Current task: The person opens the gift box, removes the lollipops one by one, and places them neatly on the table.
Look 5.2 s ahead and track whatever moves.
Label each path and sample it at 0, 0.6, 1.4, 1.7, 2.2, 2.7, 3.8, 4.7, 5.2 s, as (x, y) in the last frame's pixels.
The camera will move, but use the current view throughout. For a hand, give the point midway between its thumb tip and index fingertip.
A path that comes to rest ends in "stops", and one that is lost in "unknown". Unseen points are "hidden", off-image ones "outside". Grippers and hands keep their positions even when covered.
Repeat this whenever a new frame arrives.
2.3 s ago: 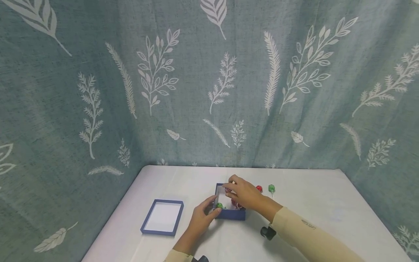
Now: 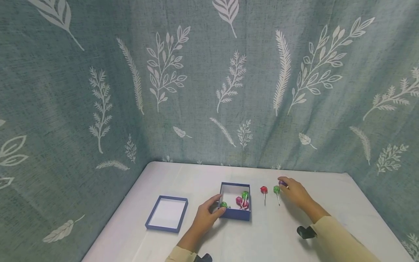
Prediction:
purple lollipop: (282, 183) (289, 189) stops
right hand: (273, 182) (281, 187) (281, 188) (281, 189) (281, 189) (281, 188) (275, 188) (245, 186) (233, 190)

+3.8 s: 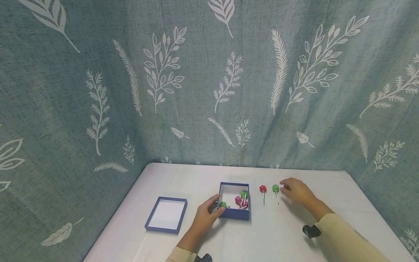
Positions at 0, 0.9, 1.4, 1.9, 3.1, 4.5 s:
pink lollipop: (238, 199) (238, 199) (238, 199) (238, 199) hidden (240, 186)
right hand: (274, 187) (244, 185) (232, 189) (229, 194) (227, 201) (231, 185)

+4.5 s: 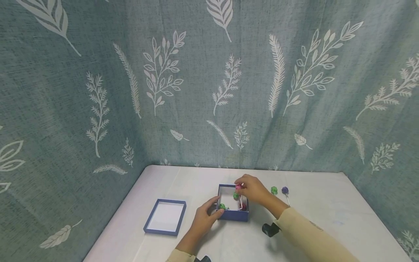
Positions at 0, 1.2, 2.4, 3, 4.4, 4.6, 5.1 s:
pink lollipop: (238, 188) (265, 186) (293, 190) (297, 192) stops
right hand: (230, 187) (257, 184) (284, 186) (289, 189) (290, 186) (288, 184) (273, 183)

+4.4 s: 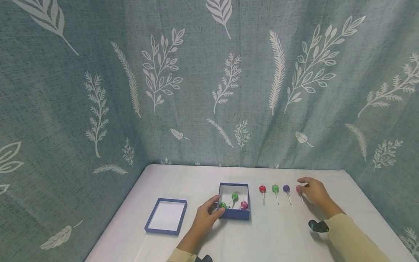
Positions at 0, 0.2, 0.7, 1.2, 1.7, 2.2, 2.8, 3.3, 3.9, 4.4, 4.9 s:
green lollipop: (235, 197) (235, 197) (235, 197) (235, 197) (235, 197) (235, 197) hidden hidden hidden (231, 193) (235, 186)
right hand: (291, 184) (289, 182) (274, 181) (255, 184) (242, 186) (229, 188) (223, 192) (222, 196) (222, 197) (223, 194) (225, 187)

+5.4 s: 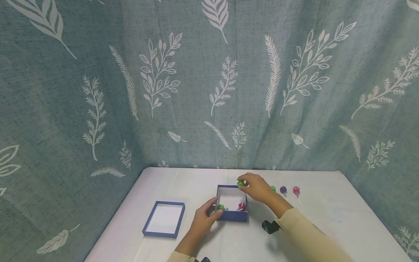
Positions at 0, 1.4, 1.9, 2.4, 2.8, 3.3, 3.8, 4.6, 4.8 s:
green lollipop: (242, 183) (284, 184) (299, 186) (307, 189) (309, 189) (309, 190) stops
right hand: (232, 184) (276, 184) (291, 185) (299, 187) (302, 188) (303, 189) (303, 189) (301, 186) (294, 184)

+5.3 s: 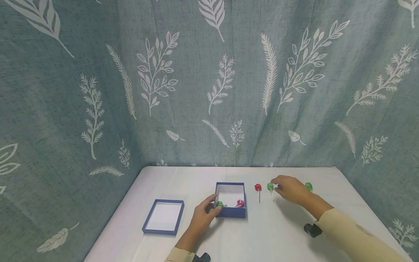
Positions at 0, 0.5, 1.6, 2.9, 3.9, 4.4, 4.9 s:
purple lollipop: hidden hidden hidden (221, 198) (221, 198) (223, 190) (231, 185)
green lollipop: (219, 204) (219, 204) hidden hidden hidden hidden (226, 193)
right hand: (267, 186) (238, 192) (214, 203) (216, 196) (215, 198) (216, 190) (224, 186)

